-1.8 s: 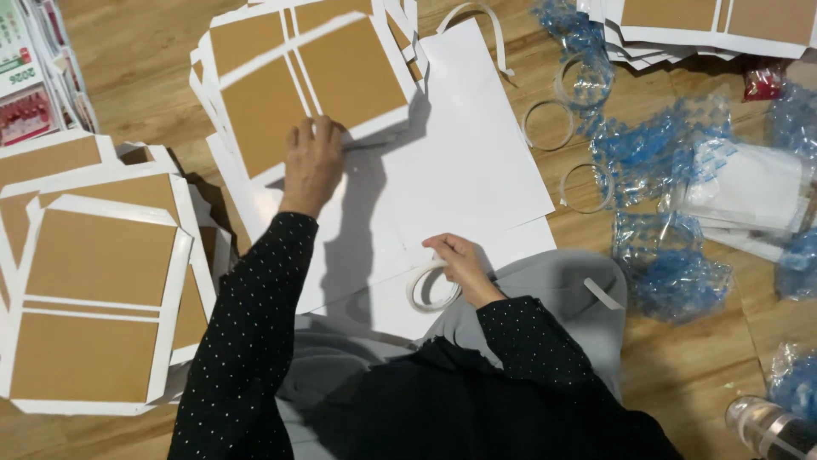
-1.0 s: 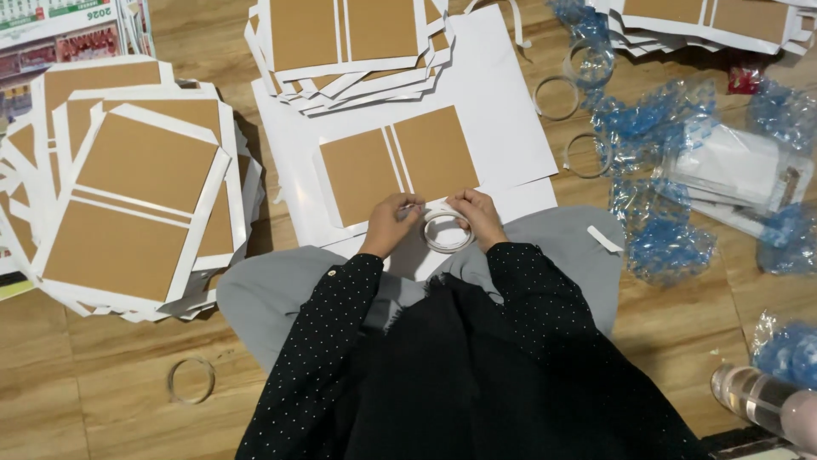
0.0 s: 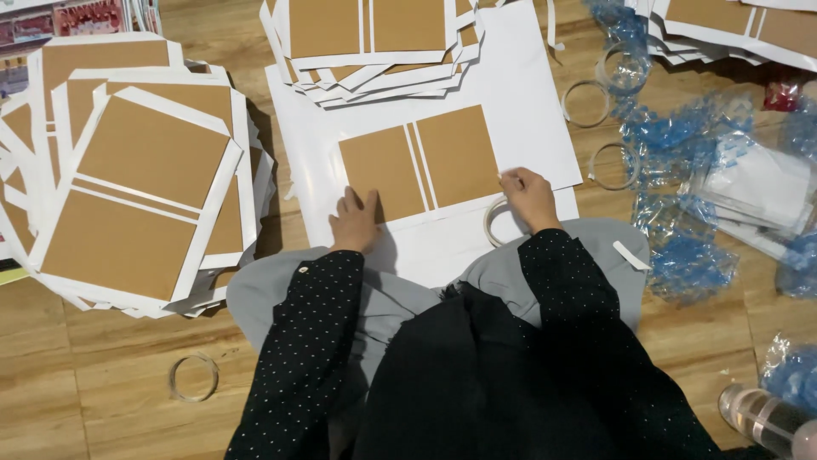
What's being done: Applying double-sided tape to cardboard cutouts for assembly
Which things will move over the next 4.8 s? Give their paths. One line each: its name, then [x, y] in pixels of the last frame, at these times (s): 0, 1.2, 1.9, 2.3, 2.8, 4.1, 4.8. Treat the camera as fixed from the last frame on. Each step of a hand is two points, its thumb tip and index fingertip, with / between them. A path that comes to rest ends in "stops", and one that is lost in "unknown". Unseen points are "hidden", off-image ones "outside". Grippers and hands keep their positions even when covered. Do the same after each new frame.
brown cardboard cutout with white flaps: [420, 165] [444, 144] stops
white double-sided tape roll: [508, 222] [428, 236] [430, 236] [429, 236] [530, 191] [561, 200] [552, 202]
left hand: [379, 230]/[372, 192] [389, 213]/[390, 205] [392, 215]/[392, 206] [393, 214]/[390, 202] [390, 212]/[387, 192] [391, 213]/[385, 192] [506, 218]/[502, 186]
right hand: [501, 181]/[502, 179] [408, 208]/[411, 210] [409, 209]/[412, 210] [408, 207]/[411, 209] [498, 182]/[503, 177] [536, 179]/[537, 175] [532, 168]/[533, 173]

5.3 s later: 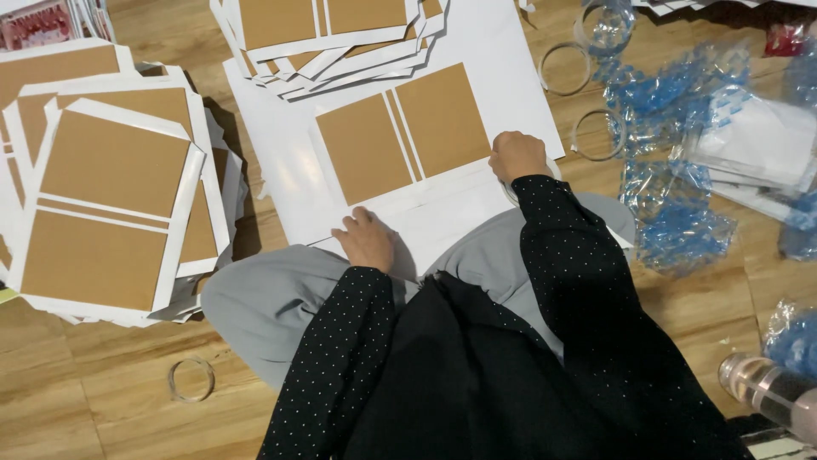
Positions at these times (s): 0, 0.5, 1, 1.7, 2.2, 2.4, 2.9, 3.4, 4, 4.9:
brown cardboard cutout with white flaps: [403, 135] [403, 135] [403, 135] [403, 135] [403, 157] [394, 129] [386, 101] stops
white double-sided tape roll: [523, 184] [525, 184] [548, 175] [498, 196] [503, 204] [501, 205] [488, 210] [459, 225] [454, 226] [452, 196]
left hand: [389, 232]/[366, 219] [478, 192]/[487, 164] [468, 198]/[485, 172] [365, 206]/[333, 211] [387, 191]/[350, 221] [346, 179]/[328, 174] [388, 129]/[375, 111] [453, 205]/[445, 195] [416, 216]/[413, 220] [392, 193]/[383, 149]
right hand: [499, 152]/[499, 157] [496, 161]/[499, 154] [500, 155]/[494, 147] [460, 148]/[490, 121] [464, 176]/[484, 145] [467, 168]/[479, 163] [465, 195]/[462, 184] [445, 211]/[438, 182] [429, 213]/[430, 209] [420, 181]/[419, 179]

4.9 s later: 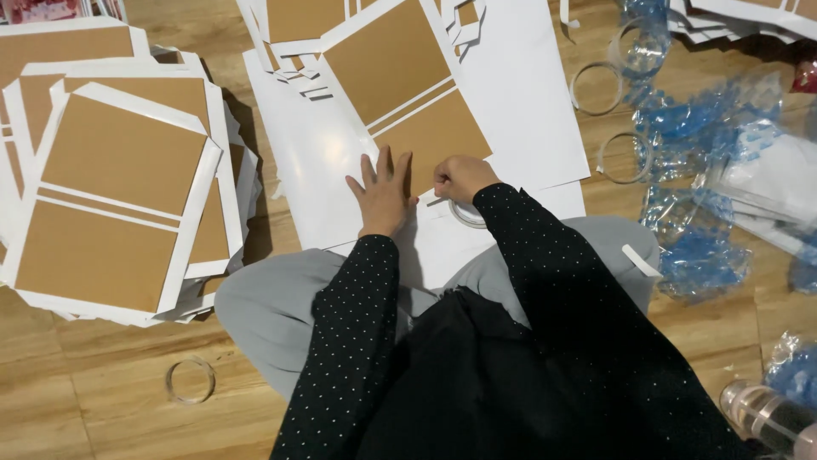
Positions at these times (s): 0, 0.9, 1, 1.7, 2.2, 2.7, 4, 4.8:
white double-sided tape roll: [472, 206] [454, 221] [454, 223] [452, 223] [457, 218] [509, 202] stops
left hand: [413, 200]/[407, 153] [399, 203]/[401, 156] [399, 203]/[400, 156] [406, 203]/[402, 155] [400, 201]/[401, 147] [395, 201]/[400, 147] [406, 208]/[398, 150] [457, 224]/[471, 187]
right hand: [440, 189]/[439, 186] [424, 198]/[425, 194] [424, 197]/[425, 196] [426, 194]/[425, 196] [424, 204]/[435, 185] [483, 182]/[489, 178] [490, 176]/[492, 177] [490, 173]/[489, 178]

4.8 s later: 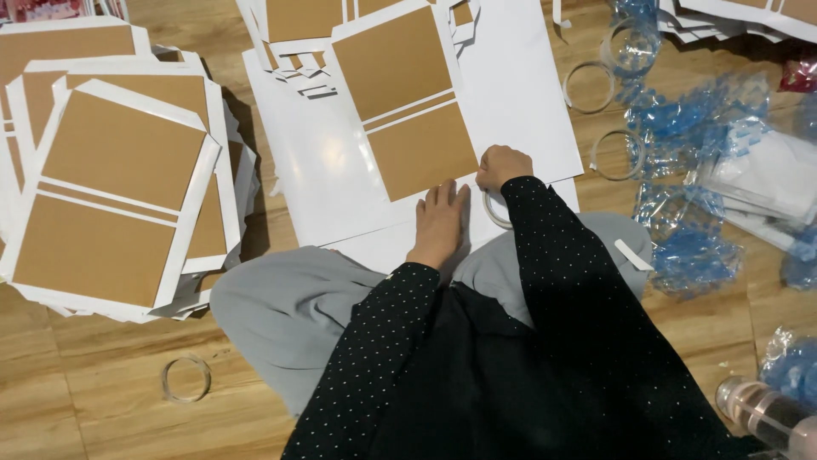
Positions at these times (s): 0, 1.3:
white double-sided tape roll: [507, 206] [498, 224]

